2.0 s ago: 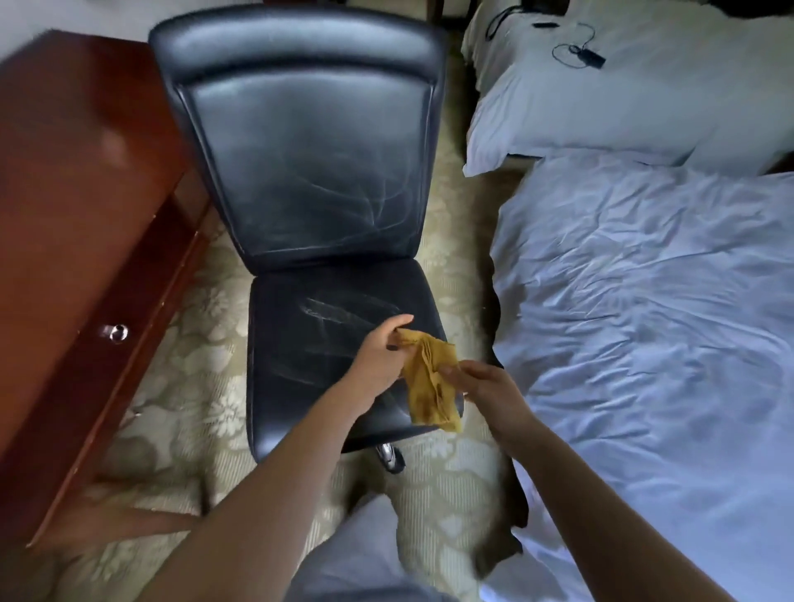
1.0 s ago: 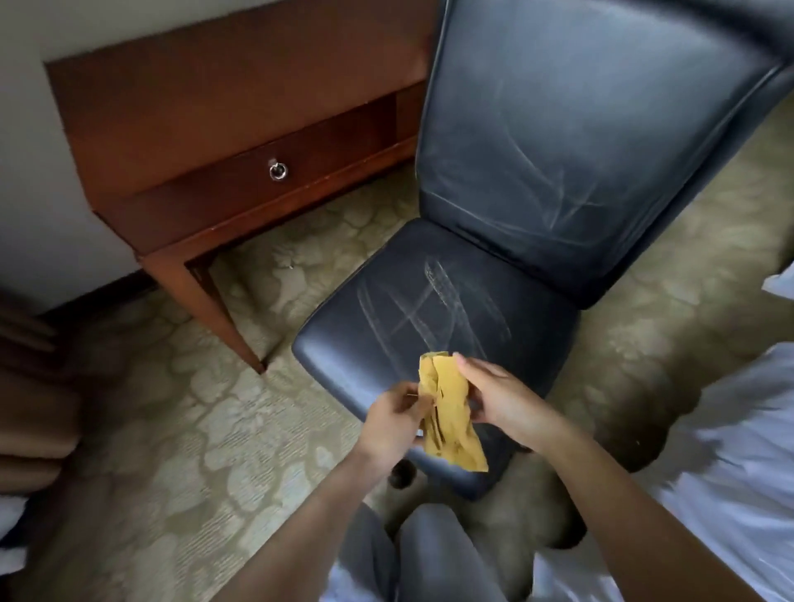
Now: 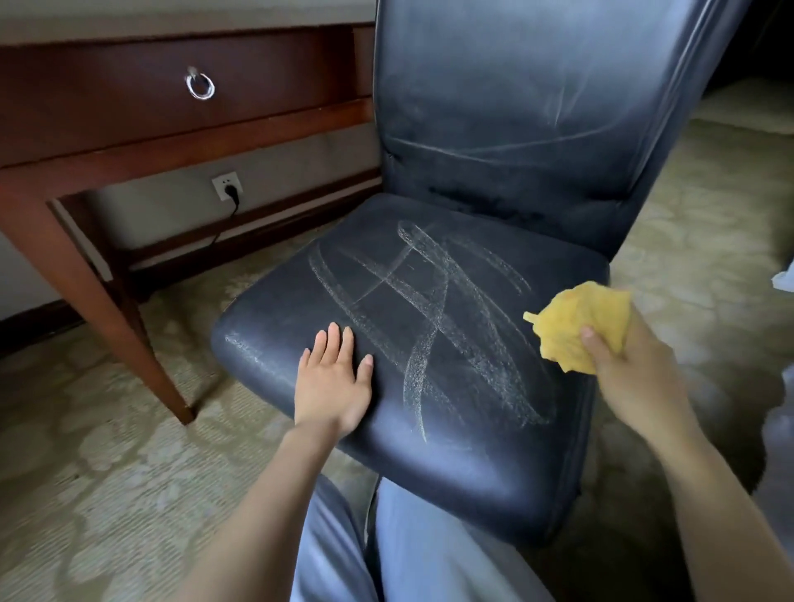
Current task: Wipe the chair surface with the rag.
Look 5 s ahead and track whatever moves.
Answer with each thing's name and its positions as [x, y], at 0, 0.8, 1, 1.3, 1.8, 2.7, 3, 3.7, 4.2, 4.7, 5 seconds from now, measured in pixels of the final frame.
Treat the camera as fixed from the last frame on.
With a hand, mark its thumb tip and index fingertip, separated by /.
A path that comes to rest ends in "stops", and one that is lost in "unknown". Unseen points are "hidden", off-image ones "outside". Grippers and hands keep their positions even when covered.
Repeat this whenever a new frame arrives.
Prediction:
yellow rag: [579, 325] [395, 376] [330, 357] [371, 389] [580, 369] [474, 403] [503, 339] [347, 383] [399, 350] [317, 293] [296, 356]
black leather swivel chair: [484, 241] [458, 236] [461, 235] [456, 235] [424, 236] [415, 239] [413, 240] [413, 246] [405, 250] [383, 253] [381, 255]
left hand: [362, 351]/[343, 321] [284, 370]/[266, 341] [276, 364]/[265, 338] [281, 371]/[265, 341] [290, 396]/[269, 381] [281, 401]/[273, 366] [285, 397]/[273, 366] [277, 398]/[271, 364] [275, 398]/[269, 364] [271, 402]/[255, 367] [250, 409]/[248, 375]
right hand: [583, 321]/[594, 293] [375, 424]/[379, 374] [320, 400]/[311, 353] [367, 443]/[354, 401] [546, 387]/[561, 355] [473, 428]/[463, 398] [487, 355]/[494, 340] [341, 429]/[338, 383] [385, 375]/[384, 341] [299, 317]/[302, 294] [291, 394]/[275, 358]

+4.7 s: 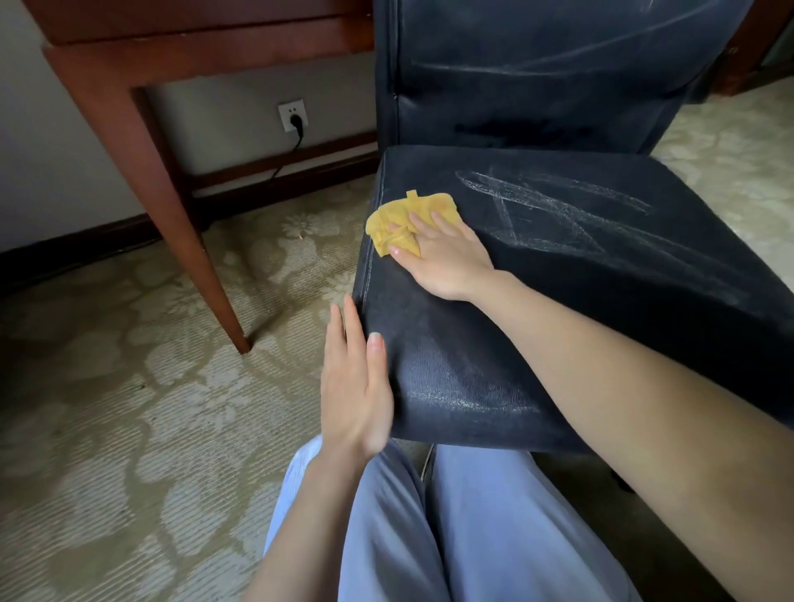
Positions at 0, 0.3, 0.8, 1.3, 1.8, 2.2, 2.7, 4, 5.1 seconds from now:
yellow rag: [411, 222] [394, 287] [404, 386] [366, 231] [355, 302] [380, 350] [386, 237] [549, 426] [373, 373]
black leather swivel chair: [521, 170] [524, 169] [524, 169] [516, 165] [518, 170] [529, 173] [514, 171] [547, 182] [552, 181]
left hand: [368, 334]/[344, 295] [347, 337]/[337, 302] [310, 319]/[327, 294] [425, 404]/[365, 312] [425, 408]/[295, 318] [422, 433]/[321, 315] [390, 432]/[302, 310] [436, 377]/[402, 315] [395, 281]/[366, 265]
right hand: [391, 247]/[392, 224] [388, 328]/[368, 287] [429, 445]/[393, 417] [348, 246]/[365, 248] [326, 336]/[341, 331] [386, 397]/[352, 377] [373, 241]/[380, 221] [567, 452]/[510, 438] [353, 410]/[338, 379]

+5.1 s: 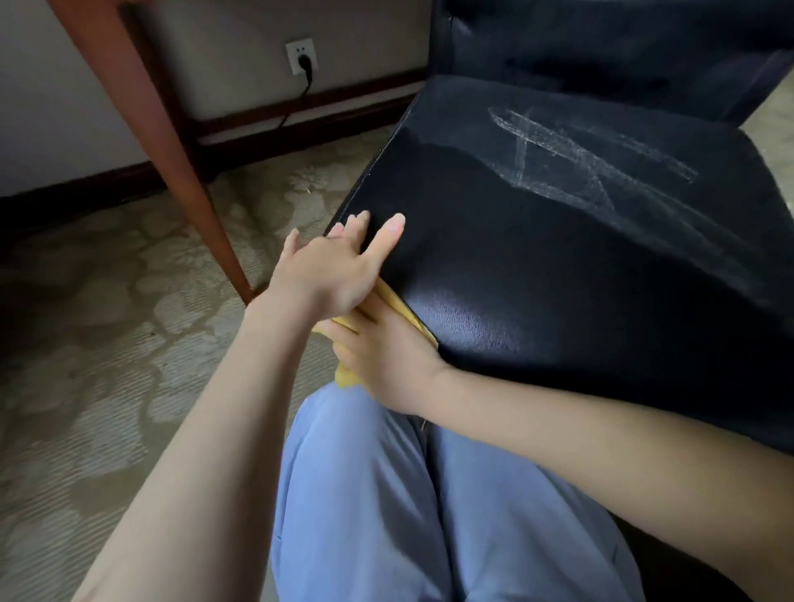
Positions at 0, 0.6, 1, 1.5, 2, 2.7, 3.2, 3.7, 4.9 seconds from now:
yellow rag: [375, 325] [529, 371] [565, 383] [399, 317] [538, 402] [700, 307] [570, 220] [470, 372] [730, 349]
black leather swivel chair: [581, 119] [602, 122] [612, 124] [647, 134] [670, 144] [673, 141] [690, 148] [725, 161] [721, 164]
left hand: [400, 225]/[371, 211] [394, 239]/[360, 206] [399, 247]/[361, 199] [422, 239]/[392, 209] [511, 289]/[452, 238] [515, 296]/[454, 240] [424, 235]/[432, 227] [454, 241]/[454, 220] [513, 316]/[452, 231]
right hand: [353, 361]/[339, 329] [552, 424]/[508, 391] [569, 431]/[528, 390] [383, 357]/[369, 332] [552, 464]/[536, 425] [686, 343]/[658, 296] [534, 247]/[521, 213] [469, 446]/[451, 413] [676, 364]/[701, 319]

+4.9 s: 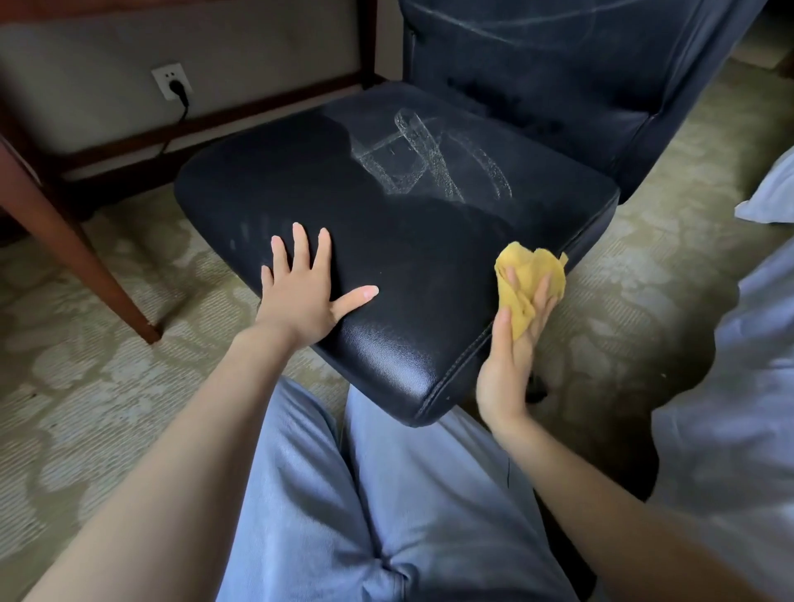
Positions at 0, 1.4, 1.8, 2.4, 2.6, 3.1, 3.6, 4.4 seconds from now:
yellow rag: [530, 283] [545, 215] [400, 318] [307, 312] [312, 328] [437, 332] [485, 196] [488, 272]
left hand: [375, 289]/[321, 228] [366, 289]/[318, 225] [318, 246]/[316, 228] [309, 211]/[322, 229] [303, 212]/[325, 228] [311, 243]/[325, 232] [314, 248]/[325, 230] [389, 241]/[353, 217]
right hand: [499, 302]/[510, 265] [509, 217]/[524, 209] [384, 372]/[359, 338] [268, 330]/[249, 282] [307, 392]/[296, 348] [437, 385]/[403, 352] [459, 210]/[461, 186] [488, 302]/[468, 281]

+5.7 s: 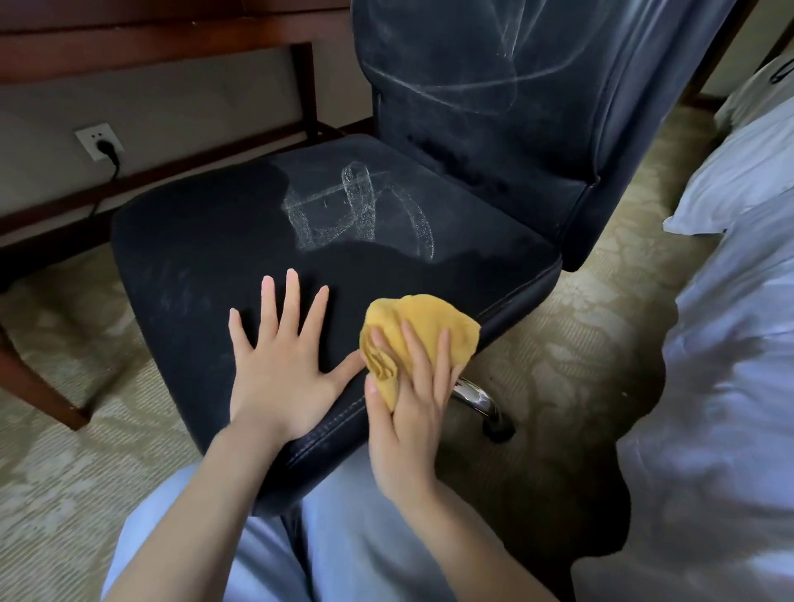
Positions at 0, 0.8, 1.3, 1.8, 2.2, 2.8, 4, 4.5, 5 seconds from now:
yellow rag: [418, 340] [512, 280] [483, 254] [392, 308] [493, 236] [383, 232] [383, 211] [336, 263] [400, 332]
black leather swivel chair: [447, 199] [470, 213] [458, 208] [463, 209] [458, 200] [427, 185] [421, 183] [399, 170] [361, 160]
left hand: [362, 342]/[321, 278] [267, 320]/[271, 271] [275, 319]/[267, 266] [274, 320]/[267, 270] [280, 321]/[274, 272] [323, 324]/[295, 274] [226, 300]/[193, 270] [263, 317]/[230, 281] [351, 343]/[301, 300]
right hand: [371, 372]/[372, 327] [488, 290]/[498, 270] [441, 255]/[456, 235] [390, 327]/[379, 318] [484, 239]/[502, 251] [349, 251]/[348, 225] [338, 227]/[350, 204] [311, 302]/[297, 259] [394, 385]/[361, 350]

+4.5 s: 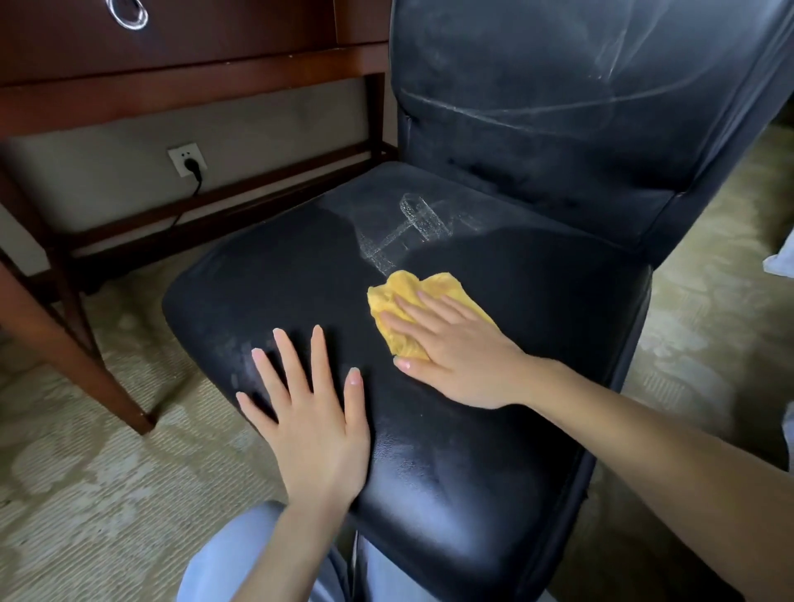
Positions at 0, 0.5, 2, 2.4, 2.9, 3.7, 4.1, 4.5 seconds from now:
yellow rag: [424, 313] [499, 405] [456, 395] [464, 360] [441, 336] [330, 356] [459, 333] [475, 247]
black leather swivel chair: [509, 221] [476, 213] [414, 212] [373, 227] [328, 237] [312, 243] [315, 246] [313, 238]
left hand: [350, 374]/[314, 326] [452, 421]/[394, 361] [262, 368]/[221, 368] [376, 478]/[298, 413] [590, 576]/[428, 463] [261, 322]/[236, 296] [276, 323]/[250, 290] [279, 330]/[246, 297]
right hand: [397, 356]/[382, 304] [493, 471]/[453, 420] [434, 454]/[394, 403] [432, 398]/[403, 350] [400, 367]/[374, 325] [314, 425]/[286, 422] [457, 374]/[422, 356] [460, 260]/[437, 242]

